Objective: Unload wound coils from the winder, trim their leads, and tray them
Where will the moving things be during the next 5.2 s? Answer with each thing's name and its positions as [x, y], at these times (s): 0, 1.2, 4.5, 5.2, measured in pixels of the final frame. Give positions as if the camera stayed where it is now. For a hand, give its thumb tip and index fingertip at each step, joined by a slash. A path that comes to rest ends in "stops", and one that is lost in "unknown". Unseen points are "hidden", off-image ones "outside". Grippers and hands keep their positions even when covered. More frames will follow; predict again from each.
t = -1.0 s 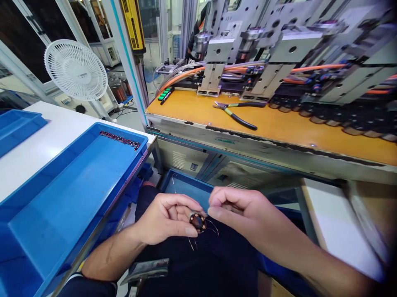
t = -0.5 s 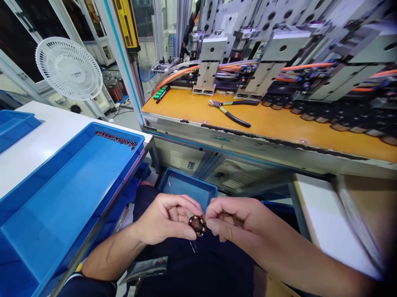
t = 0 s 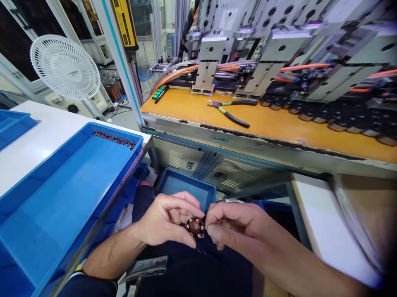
wound copper coil stator: [195, 227] [198, 225] [197, 221] [206, 206]
left hand: [197, 256]/[202, 215] [205, 258]/[205, 218] [186, 221]/[195, 208] [210, 222]/[199, 199]
right hand: [205, 226]/[215, 243] [217, 223]/[208, 229] [212, 215]/[206, 221] [220, 208]/[222, 218]

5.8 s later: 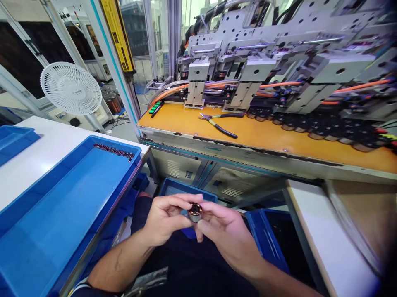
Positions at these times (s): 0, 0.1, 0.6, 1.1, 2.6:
wound copper coil stator: [195, 212] [200, 209] [198, 213] [196, 215] [167, 198]
green and black wire cutters: [217, 122] [217, 122] [217, 122] [217, 122] [221, 134]
left hand: [192, 218]/[189, 206] [183, 197]/[187, 194] [204, 226]/[202, 202] [198, 228]/[200, 210] [168, 202]/[172, 196]
right hand: [196, 220]/[191, 213] [199, 216]/[197, 208] [204, 223]/[203, 217] [209, 219]/[206, 225] [220, 145]/[221, 134]

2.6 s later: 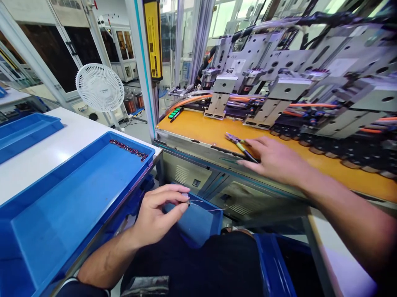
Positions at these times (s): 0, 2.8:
wound copper coil stator: [185, 202] [194, 213]
green and black wire cutters: [242, 147] [220, 248]
left hand: [186, 207]/[191, 201] [188, 222]/[191, 204]
right hand: [240, 158]/[242, 147] [226, 283]/[214, 235]

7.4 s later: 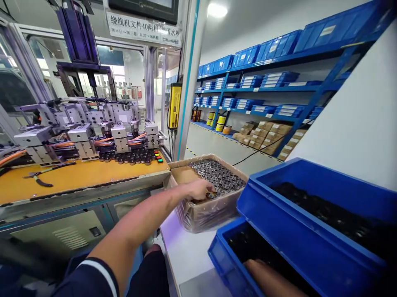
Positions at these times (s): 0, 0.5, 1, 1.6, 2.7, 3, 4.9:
grey metal stator core: [210, 196] [185, 202] [135, 247] outside outside outside hidden
left hand: [206, 198]/[216, 194] [189, 207]/[191, 198] [138, 262]/[141, 238] outside/[175, 288] outside/[168, 290] outside/[167, 290] unknown

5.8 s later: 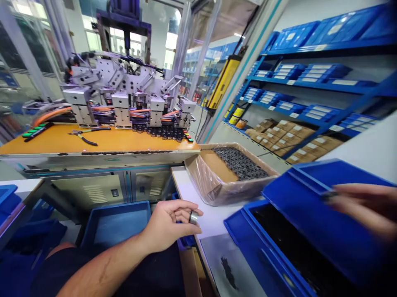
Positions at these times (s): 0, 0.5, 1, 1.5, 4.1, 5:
grey metal stator core: [194, 218] [222, 244] [227, 251] [231, 260] hidden hidden
black plastic end cap: [190, 217] [217, 242] [223, 248] hidden hidden hidden
black plastic end cap: hidden [230, 246] [234, 255] [232, 254] hidden hidden
left hand: [205, 237]/[201, 213] [233, 268]/[227, 237] [241, 283]/[234, 244] [239, 276]/[239, 250] [243, 177]/[239, 173] [195, 217]/[197, 198]

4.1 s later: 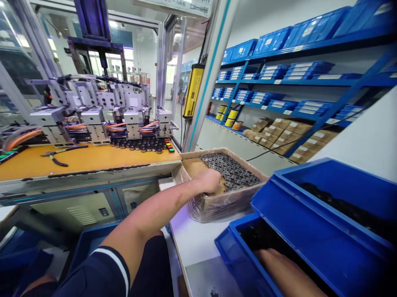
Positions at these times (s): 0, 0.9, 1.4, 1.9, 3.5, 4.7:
grey metal stator core: hidden [143, 230] [165, 251] [191, 276] [177, 280] hidden
black plastic end cap: hidden hidden [194, 251] [197, 279] [178, 272] hidden
left hand: [225, 186]/[222, 181] [144, 248]/[145, 224] [170, 275]/[173, 242] outside/[198, 263] [184, 289]/[181, 270] unknown

